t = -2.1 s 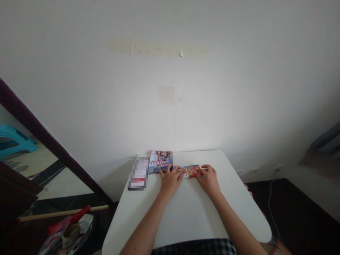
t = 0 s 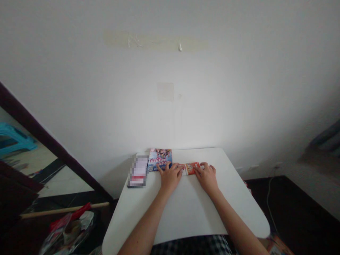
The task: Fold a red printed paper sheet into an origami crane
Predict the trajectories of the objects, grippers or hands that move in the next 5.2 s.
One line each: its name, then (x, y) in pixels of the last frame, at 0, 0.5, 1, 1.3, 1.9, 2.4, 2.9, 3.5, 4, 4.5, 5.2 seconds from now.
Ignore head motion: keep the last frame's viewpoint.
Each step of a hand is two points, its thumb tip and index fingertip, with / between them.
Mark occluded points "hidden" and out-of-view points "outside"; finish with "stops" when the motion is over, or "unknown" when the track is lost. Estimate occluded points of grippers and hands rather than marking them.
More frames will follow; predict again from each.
left hand: (181, 171)/(184, 167) (185, 173)/(184, 168) (186, 174)/(184, 168) stops

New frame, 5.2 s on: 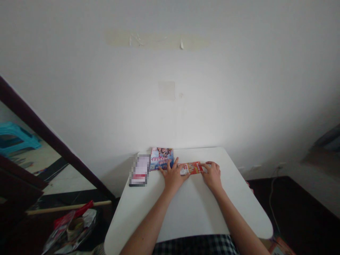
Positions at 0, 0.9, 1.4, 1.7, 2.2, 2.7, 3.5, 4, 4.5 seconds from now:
right hand: (203, 171)/(200, 165) (201, 169)/(200, 165) (196, 163)/(195, 161) (194, 162)/(192, 160) (195, 167)/(193, 162) (194, 170)/(193, 164) (195, 171)/(193, 166) (195, 174)/(194, 168) (196, 177)/(195, 169)

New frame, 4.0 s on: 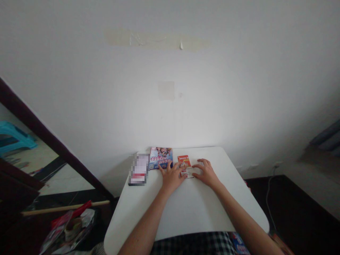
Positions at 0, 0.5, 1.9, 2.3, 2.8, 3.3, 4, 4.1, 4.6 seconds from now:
right hand: (194, 173)/(193, 167) (195, 176)/(194, 168) (195, 177)/(193, 177) (193, 171)/(192, 171) (191, 165)/(190, 165) (190, 160)/(189, 160) (191, 158)/(190, 157) (190, 158)/(189, 157) (191, 162)/(190, 160)

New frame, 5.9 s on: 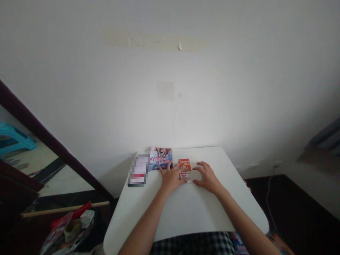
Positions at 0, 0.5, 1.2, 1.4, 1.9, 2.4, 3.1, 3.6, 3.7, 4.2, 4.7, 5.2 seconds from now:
left hand: (187, 179)/(186, 170) (188, 179)/(187, 170) (187, 179)/(187, 170) (188, 180)/(187, 171) (187, 179)/(187, 171) (185, 177)/(187, 169) (186, 178)/(185, 167) (185, 176)/(185, 168) (184, 176)/(185, 169) (183, 173)/(185, 169) (183, 173)/(185, 169) (183, 176)/(185, 169)
right hand: (196, 181)/(193, 170) (196, 181)/(194, 170) (193, 169)/(191, 168) (192, 164)/(190, 164) (190, 159)/(189, 158) (191, 163)/(188, 160) (195, 171)/(196, 170) (195, 174)/(193, 168) (195, 174)/(193, 168) (195, 176)/(192, 169) (197, 173)/(193, 169) (198, 171)/(195, 169)

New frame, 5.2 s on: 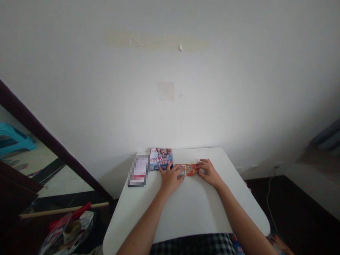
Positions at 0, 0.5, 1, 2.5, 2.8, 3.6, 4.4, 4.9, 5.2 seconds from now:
right hand: (198, 172)/(195, 170) (196, 171)/(195, 169) (193, 170)/(193, 169) (191, 167)/(192, 167) stops

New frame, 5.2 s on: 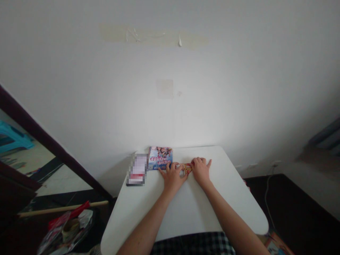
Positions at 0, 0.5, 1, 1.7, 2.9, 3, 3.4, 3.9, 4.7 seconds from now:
right hand: (191, 164)/(193, 164) (191, 164)/(192, 164) (191, 164)/(192, 164) (190, 164)/(192, 164) (198, 164)/(197, 164) (196, 165)/(195, 165) (196, 165)/(196, 167) (198, 163)/(198, 164) (199, 162)/(199, 162)

